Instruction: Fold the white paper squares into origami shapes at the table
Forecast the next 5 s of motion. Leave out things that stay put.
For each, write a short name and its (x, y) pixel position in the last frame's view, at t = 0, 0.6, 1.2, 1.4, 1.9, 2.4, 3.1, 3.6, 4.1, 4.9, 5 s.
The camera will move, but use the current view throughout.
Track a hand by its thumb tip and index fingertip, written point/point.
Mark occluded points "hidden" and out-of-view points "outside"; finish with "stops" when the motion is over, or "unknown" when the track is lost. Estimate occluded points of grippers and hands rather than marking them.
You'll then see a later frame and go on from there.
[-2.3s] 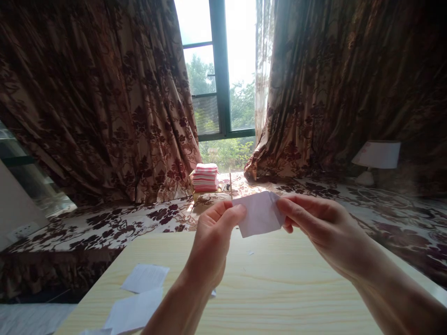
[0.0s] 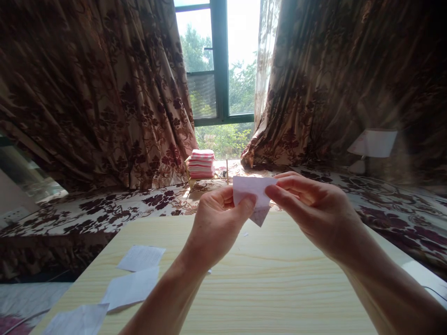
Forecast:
creased white paper sheet: (255, 197) (255, 198) (257, 201) (256, 202) (257, 202) (259, 192) (264, 198) (265, 203) (270, 195) (262, 203) (263, 212)
left hand: (258, 194)/(267, 187) (259, 196)/(269, 191) (266, 197)/(275, 193) (264, 195)/(273, 192) (266, 197)/(273, 192) (271, 200)/(280, 191) (265, 201)/(279, 210) (270, 194)/(284, 206) (269, 215)/(270, 214) (258, 200)/(261, 201) (260, 205)/(262, 205)
right hand: (262, 189)/(263, 197) (258, 196)/(262, 206) (263, 197)/(265, 208) (262, 197)/(267, 215) (269, 187)/(266, 199) (264, 192)/(265, 204) (268, 192)/(263, 187) (271, 189)/(266, 187) (280, 177)/(279, 178) (266, 199)/(268, 176) (269, 197)/(271, 172)

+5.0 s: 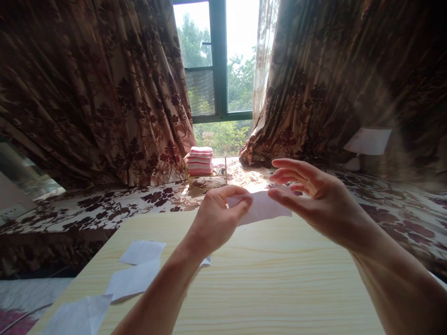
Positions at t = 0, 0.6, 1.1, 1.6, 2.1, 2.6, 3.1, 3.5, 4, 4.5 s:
creased white paper sheet: (260, 206) (254, 203) (259, 198) (257, 198) (253, 206) (252, 209) (248, 207) (263, 257) (278, 297) (277, 297)
left hand: (256, 200)/(258, 199) (244, 182)/(246, 183) (250, 185)/(253, 185) (250, 186)/(250, 185) (254, 191)/(258, 189) (252, 192)/(260, 187) (249, 188)/(255, 187) (248, 238)/(254, 245) (281, 322)/(280, 309) (279, 322)/(273, 307)
right hand: (265, 192)/(267, 168) (253, 199)/(255, 197) (261, 186)/(261, 192) (264, 183)/(263, 190) (262, 186)/(261, 190) (254, 195)/(256, 199) (254, 204)/(257, 192) (262, 231)/(265, 241) (273, 268)/(274, 282) (273, 279)/(273, 285)

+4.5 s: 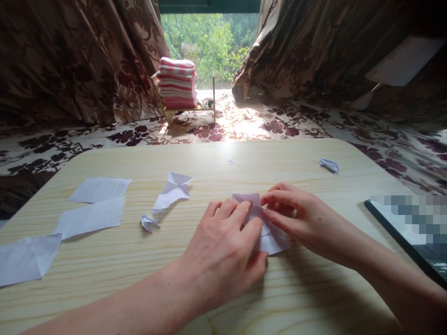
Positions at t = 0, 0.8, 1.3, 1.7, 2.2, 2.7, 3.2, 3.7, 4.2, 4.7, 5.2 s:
left hand: (261, 247)/(255, 234) (261, 241)/(258, 211) (260, 241)/(254, 222) (261, 241)/(255, 222) (261, 241)/(255, 220) (261, 243)/(254, 222) (259, 242)/(255, 208) (260, 242)/(254, 216) (259, 241)/(254, 226) (260, 241)/(255, 226) (260, 241)/(254, 208)
right hand: (259, 210)/(258, 215) (266, 213)/(254, 213) (268, 212)/(263, 213) (267, 210)/(264, 207) (264, 210)/(264, 216) (272, 196)/(267, 202) (278, 210)/(258, 208) (282, 212)/(256, 208) (266, 202)/(265, 207) (266, 203)/(262, 206) (266, 213)/(258, 214)

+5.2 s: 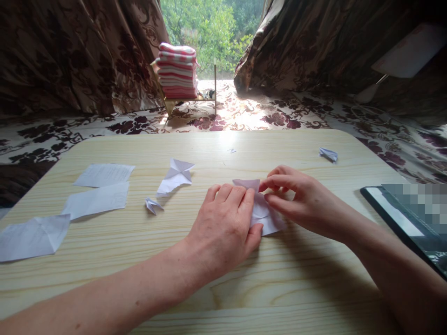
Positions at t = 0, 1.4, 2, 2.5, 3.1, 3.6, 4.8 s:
creased white paper sheet: (261, 208) (262, 212) (263, 212) (261, 214) (260, 212) (261, 213) (259, 218)
left hand: (258, 222)/(254, 193) (244, 201)/(243, 204) (239, 202)/(247, 204) (238, 197)/(246, 198) (235, 202)/(247, 203) (244, 202)/(256, 203) (254, 196)/(250, 196)
right hand: (265, 197)/(257, 198) (274, 196)/(256, 201) (273, 197)/(255, 199) (272, 200)/(248, 202) (286, 193)/(261, 194) (277, 200)/(258, 207) (276, 211)/(265, 201)

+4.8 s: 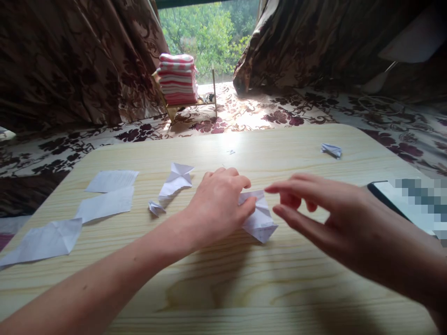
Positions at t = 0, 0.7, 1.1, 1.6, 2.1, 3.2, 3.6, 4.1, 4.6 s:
creased white paper sheet: (258, 216) (255, 214) (256, 213) (255, 219) (254, 222) (256, 219) (256, 213) (260, 204) (263, 161)
left hand: (252, 194)/(248, 194) (252, 195)/(255, 205) (249, 194)/(251, 205) (257, 198)/(257, 208) (254, 201)/(247, 215) (254, 202)/(249, 214) (256, 196)/(253, 205) (256, 218)/(241, 212) (246, 166)/(239, 165)
right hand: (272, 208)/(262, 199) (268, 234)/(258, 224) (273, 237)/(269, 234) (276, 239)/(268, 234) (278, 242)/(270, 235) (268, 232)/(262, 224) (272, 233)/(268, 235) (274, 202)/(289, 206) (272, 162)/(271, 173)

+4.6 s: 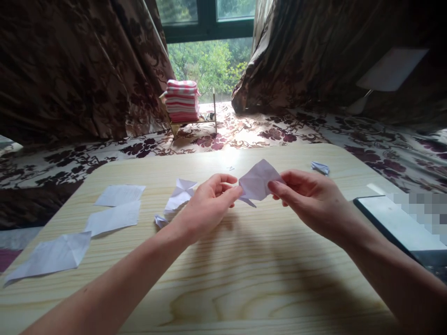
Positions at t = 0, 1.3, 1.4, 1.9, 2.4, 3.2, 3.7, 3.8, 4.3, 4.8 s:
creased white paper sheet: (260, 181) (264, 173) (264, 173) (266, 174) (263, 172) (239, 183) (244, 188) (245, 191) (243, 221) (240, 221)
left hand: (246, 186)/(239, 183) (247, 185)/(237, 178) (247, 185)/(236, 177) (247, 185)/(237, 176) (247, 184)/(238, 179) (261, 202)/(256, 203) (262, 204)/(259, 208) (261, 205)/(261, 208) (240, 209)/(243, 218) (233, 208)/(238, 217)
right hand: (267, 183)/(267, 192) (273, 178)/(274, 187) (273, 177)/(275, 186) (273, 178)/(274, 185) (270, 181)/(272, 190) (256, 202)/(251, 202) (257, 198)/(261, 209) (258, 198)/(259, 207) (253, 220)/(257, 225) (263, 233)/(248, 227)

